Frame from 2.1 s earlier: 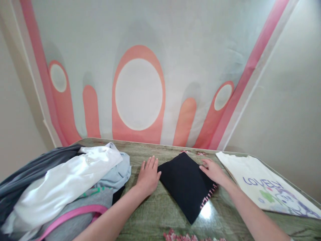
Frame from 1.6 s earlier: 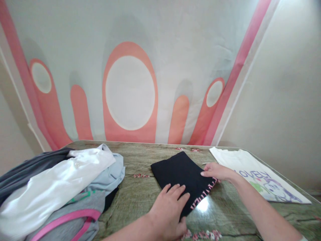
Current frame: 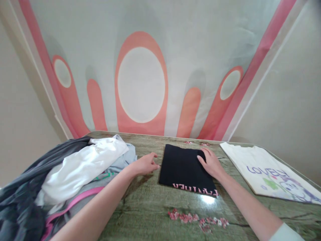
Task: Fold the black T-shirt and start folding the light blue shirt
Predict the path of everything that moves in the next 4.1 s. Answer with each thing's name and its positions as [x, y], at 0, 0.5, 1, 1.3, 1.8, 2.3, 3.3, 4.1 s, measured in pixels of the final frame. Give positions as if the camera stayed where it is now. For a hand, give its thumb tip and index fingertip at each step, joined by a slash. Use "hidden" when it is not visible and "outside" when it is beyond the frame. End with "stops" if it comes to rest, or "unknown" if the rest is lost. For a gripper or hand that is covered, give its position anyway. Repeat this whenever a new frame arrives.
black Pink Panther T-shirt: [186, 169] [185, 166] [186, 164] [186, 164] [186, 164] [185, 166] [191, 160] [188, 150]
left hand: [159, 167]/[159, 158] [163, 176]/[164, 166] [168, 180]/[171, 165] [165, 182]/[170, 173] [163, 176]/[162, 171] [180, 193]/[184, 174] [198, 165]/[202, 167] [188, 141]/[186, 146]
right hand: [199, 156]/[200, 149] [177, 186]/[173, 168] [177, 186]/[174, 168] unknown

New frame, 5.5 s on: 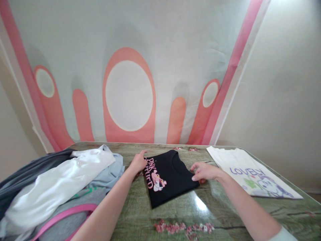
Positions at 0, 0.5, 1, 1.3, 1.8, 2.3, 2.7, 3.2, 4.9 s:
black Pink Panther T-shirt: [169, 175] [168, 174] [164, 172] [163, 171] [167, 177] [173, 175] [173, 172] [170, 173] [173, 172]
left hand: [144, 161]/[147, 153] [152, 167]/[150, 161] [185, 208]/[185, 184] [187, 198]/[185, 181] [197, 206]/[193, 186] [172, 181]/[172, 169] [165, 176]/[165, 165] [146, 166]/[146, 159] unknown
right hand: [193, 180]/[192, 172] [192, 161]/[192, 156] [191, 161]/[187, 160] [193, 160]/[191, 158] [187, 162]/[187, 158] [186, 157]/[185, 154] [186, 152]/[185, 150] [177, 176]/[176, 165] [193, 164]/[192, 161]

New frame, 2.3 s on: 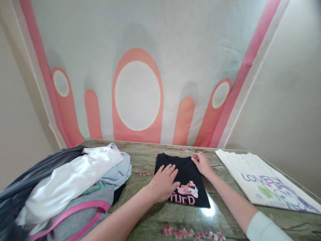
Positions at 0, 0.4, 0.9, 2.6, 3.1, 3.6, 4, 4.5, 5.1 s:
left hand: [181, 183]/[180, 171] [173, 177]/[172, 165] [153, 166]/[153, 158] unknown
right hand: [193, 158]/[193, 156] [194, 154]/[193, 151] [185, 178]/[183, 167] [202, 167]/[200, 163] [198, 167]/[199, 164] [197, 168]/[199, 164] [197, 169]/[199, 165] [198, 168]/[198, 164] [188, 176]/[187, 165]

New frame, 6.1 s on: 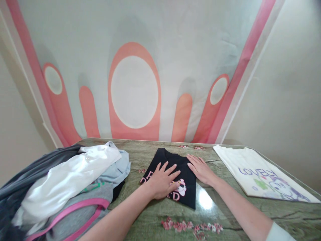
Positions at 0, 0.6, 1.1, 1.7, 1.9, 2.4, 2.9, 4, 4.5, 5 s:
black Pink Panther T-shirt: [172, 175] [170, 170] [176, 165] [173, 159] [173, 159] [175, 162] [176, 165] [168, 168] stops
left hand: [179, 184]/[181, 173] [177, 180]/[172, 167] [176, 173]/[177, 160] [170, 173]/[171, 162] [172, 173]/[173, 163] [174, 174]/[175, 167] [167, 167]/[166, 157] stops
right hand: [189, 165]/[186, 157] [197, 161]/[193, 160] [202, 159]/[200, 158] [198, 167]/[196, 166] [192, 165]/[188, 156] [186, 168]/[185, 169] [187, 171]/[184, 161] [197, 167]/[192, 162] [193, 165]/[192, 162] [197, 162]/[193, 162]

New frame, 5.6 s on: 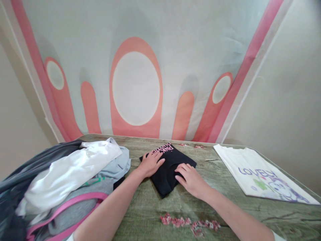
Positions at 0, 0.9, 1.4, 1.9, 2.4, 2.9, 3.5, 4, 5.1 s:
black Pink Panther T-shirt: [168, 166] [185, 163] [187, 165] [181, 160] [179, 159] [174, 156] stops
left hand: [163, 160]/[163, 154] [170, 167]/[172, 164] [170, 168]/[175, 164] [182, 180]/[175, 174] [168, 167]/[170, 159] [176, 178]/[168, 168] [189, 175]/[188, 162] [191, 175]/[189, 161] unknown
right hand: [177, 177]/[175, 173] [191, 165]/[189, 163] [175, 183]/[173, 169] [186, 168]/[186, 158] [178, 180]/[173, 172] [191, 173]/[183, 171] [200, 164]/[196, 161] [196, 164]/[197, 165] [197, 170]/[200, 174]

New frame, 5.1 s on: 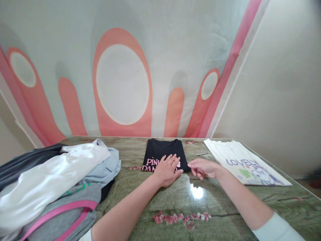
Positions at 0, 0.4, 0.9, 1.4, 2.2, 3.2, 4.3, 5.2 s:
right hand: [188, 166]/[192, 170] [187, 169]/[193, 173] [185, 164]/[184, 165] [181, 163]/[178, 158] [184, 162]/[181, 153] unknown

